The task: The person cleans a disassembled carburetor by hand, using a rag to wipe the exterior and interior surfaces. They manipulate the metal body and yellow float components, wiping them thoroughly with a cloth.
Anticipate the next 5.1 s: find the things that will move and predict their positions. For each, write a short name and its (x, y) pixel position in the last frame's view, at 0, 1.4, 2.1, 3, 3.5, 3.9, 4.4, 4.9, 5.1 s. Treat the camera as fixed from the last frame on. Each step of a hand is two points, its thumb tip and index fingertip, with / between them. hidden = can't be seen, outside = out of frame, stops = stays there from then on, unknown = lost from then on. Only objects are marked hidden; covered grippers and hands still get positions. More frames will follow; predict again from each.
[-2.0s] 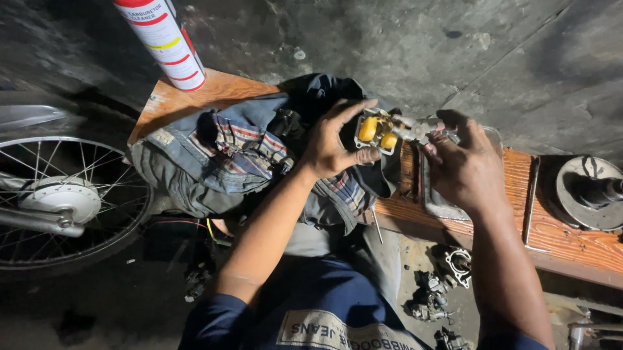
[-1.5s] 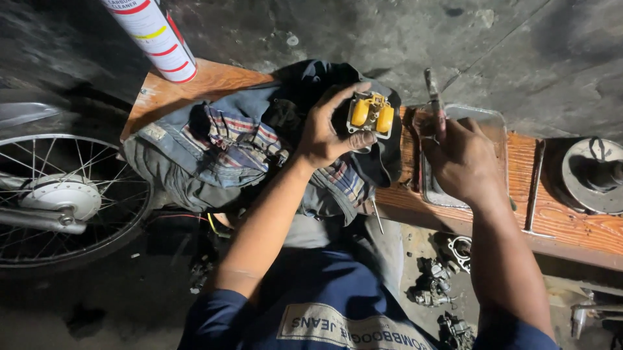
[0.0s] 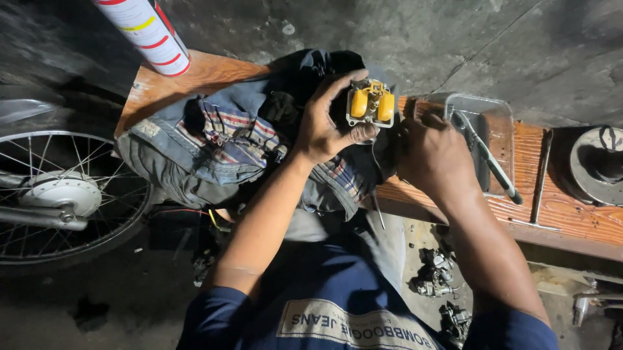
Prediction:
red-handled pliers: (413, 113) (413, 148) stops
silver-handled screwdriver: (375, 198) (414, 193) (447, 155) (437, 61) (452, 60) (450, 63) (449, 64) (454, 67) (450, 70)
right hand: (397, 149)/(405, 132) (430, 214)/(421, 187) (474, 183)/(449, 152) (427, 75)/(442, 45) (439, 72)/(498, 12) (446, 75)/(496, 16) (441, 77)/(487, 17) (434, 84)/(492, 14) (430, 87)/(468, 30)

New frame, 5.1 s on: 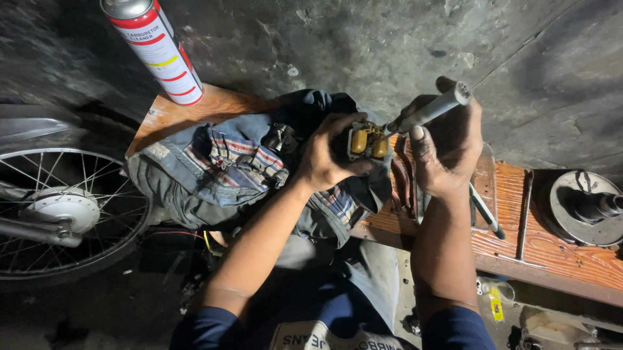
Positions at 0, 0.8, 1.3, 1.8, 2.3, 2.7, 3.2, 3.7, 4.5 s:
carburetor body with yellow floats: (368, 142) (368, 143) (368, 143) (367, 142) (367, 144) (368, 144) (368, 144) (369, 144) (355, 135)
silver-handled screwdriver: (426, 113) (427, 116) (425, 117) (425, 115) (422, 118) (424, 118) (426, 116) (426, 116) (405, 126)
left hand: (371, 171)/(359, 118) (372, 169)/(361, 116) (369, 170)/(361, 118) (369, 167)/(361, 118) (370, 168)/(363, 119) (370, 168)/(363, 118) (370, 170)/(363, 118) (370, 169)/(364, 118) (363, 166)/(348, 105)
right hand: (413, 126)/(443, 82) (412, 128)/(432, 96) (410, 137)/(461, 81) (406, 128)/(459, 78) (410, 134)/(452, 85) (412, 130)/(455, 84) (412, 130)/(459, 83) (409, 125)/(462, 78) (389, 141)/(408, 109)

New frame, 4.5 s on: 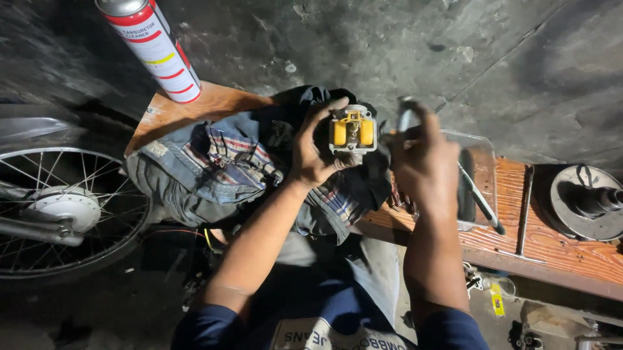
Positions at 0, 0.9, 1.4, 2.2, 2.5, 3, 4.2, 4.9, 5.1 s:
carburetor body with yellow floats: (352, 131) (359, 139) (362, 145) (360, 136) (355, 130) (337, 159) (247, 170) (247, 157) (263, 157)
silver-handled screwdriver: (404, 122) hidden hidden (380, 152) (379, 152) (373, 152) (361, 151) stops
grey metal float bowl: hidden hidden hidden hidden hidden hidden hidden (309, 108) (333, 129)
left hand: (361, 163)/(345, 101) (366, 179)/(339, 102) (373, 180)/(344, 107) (375, 167)/(343, 101) (371, 159)/(335, 99) (362, 184)/(325, 141) (275, 187)/(226, 162) (271, 174)/(222, 149) (293, 178)/(241, 144)
right hand: (387, 137)/(407, 105) (373, 161)/(387, 129) (376, 163)/(386, 133) (379, 168)/(387, 145) (377, 169)/(386, 148) (383, 163)/(394, 143) (280, 156)/(285, 117) (311, 116)/(323, 100) (362, 128)/(341, 119)

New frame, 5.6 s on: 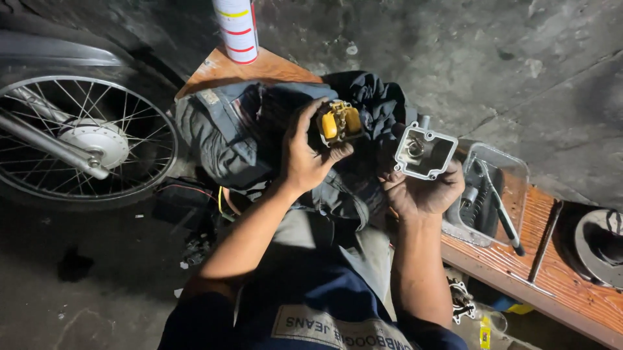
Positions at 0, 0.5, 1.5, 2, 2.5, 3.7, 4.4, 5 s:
carburetor body with yellow floats: (340, 122) (341, 116) (342, 121) (343, 108) (335, 105) stops
grey metal float bowl: (425, 153) (410, 141) (395, 146) (441, 148) (436, 153) (294, 115) (280, 111) (300, 106)
denim and plaid rag: (277, 143) (277, 143) (277, 143) (277, 143) (277, 143) (269, 148) stops
left hand: (354, 149)/(325, 99) (355, 138)/(328, 91) (355, 136)/(334, 97) (348, 131)/(344, 81) (353, 169)/(356, 148) (230, 118)/(229, 113) (248, 116)/(249, 112) (230, 100)/(226, 84)
right hand: (440, 157)/(421, 137) (413, 160)/(424, 123) (386, 165)/(428, 132) (432, 170)/(474, 141) (423, 170)/(462, 142) (290, 138)/(316, 98) (281, 130)/(298, 93) (305, 117)/(304, 82)

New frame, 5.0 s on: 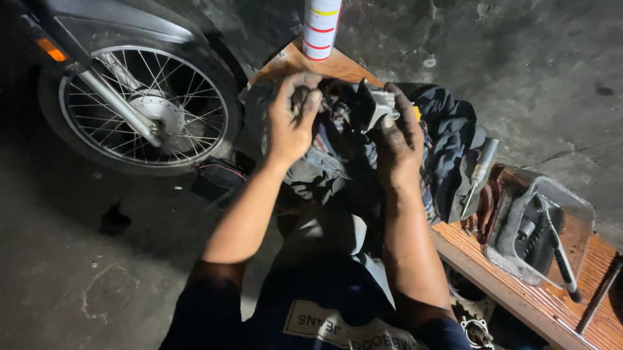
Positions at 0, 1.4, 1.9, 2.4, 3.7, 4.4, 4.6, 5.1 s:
grey metal float bowl: (380, 108) (302, 123) (318, 122) (319, 122) (329, 127) stops
denim and plaid rag: (343, 148) (346, 145) (365, 145) (354, 148) (361, 152) (357, 153) stops
left hand: (314, 91)/(313, 76) (320, 148)/(302, 93) (334, 137)/(327, 103) (326, 134)/(323, 100) (334, 140)/(331, 100) (338, 142)/(333, 104) (342, 147)/(338, 106) (338, 140)/(336, 104)
right hand: (385, 119)/(387, 85) (363, 113)/(363, 107) (343, 142)/(337, 114) (345, 158)/(357, 99) (351, 142)/(363, 95) (352, 131)/(355, 123) (348, 138)/(349, 126) (360, 145)/(345, 125)

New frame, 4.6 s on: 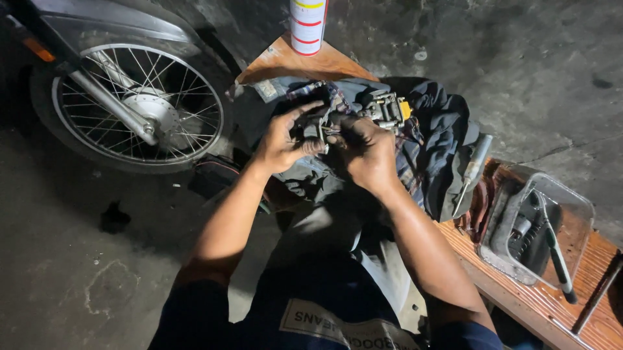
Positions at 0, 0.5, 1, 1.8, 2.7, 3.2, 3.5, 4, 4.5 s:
grey metal float bowl: (311, 129) (312, 125) (310, 121) (322, 124) (324, 123) (323, 131) (326, 126) (307, 109) (318, 107)
left hand: (325, 145)/(322, 102) (322, 137)/(320, 100) (323, 135)/(321, 90) (340, 148)/(327, 97) (342, 147)/(330, 94) (338, 157)/(337, 108) (341, 155)/(335, 103) (321, 136)/(301, 87) (328, 131)/(301, 89)
right hand: (332, 136)/(333, 123) (343, 143)/(327, 122) (340, 156)/(327, 133) (335, 140)/(339, 142) (345, 148)/(337, 138) (350, 149)/(343, 148) (346, 150)/(346, 146) (354, 125)/(369, 94) (349, 144)/(335, 121)

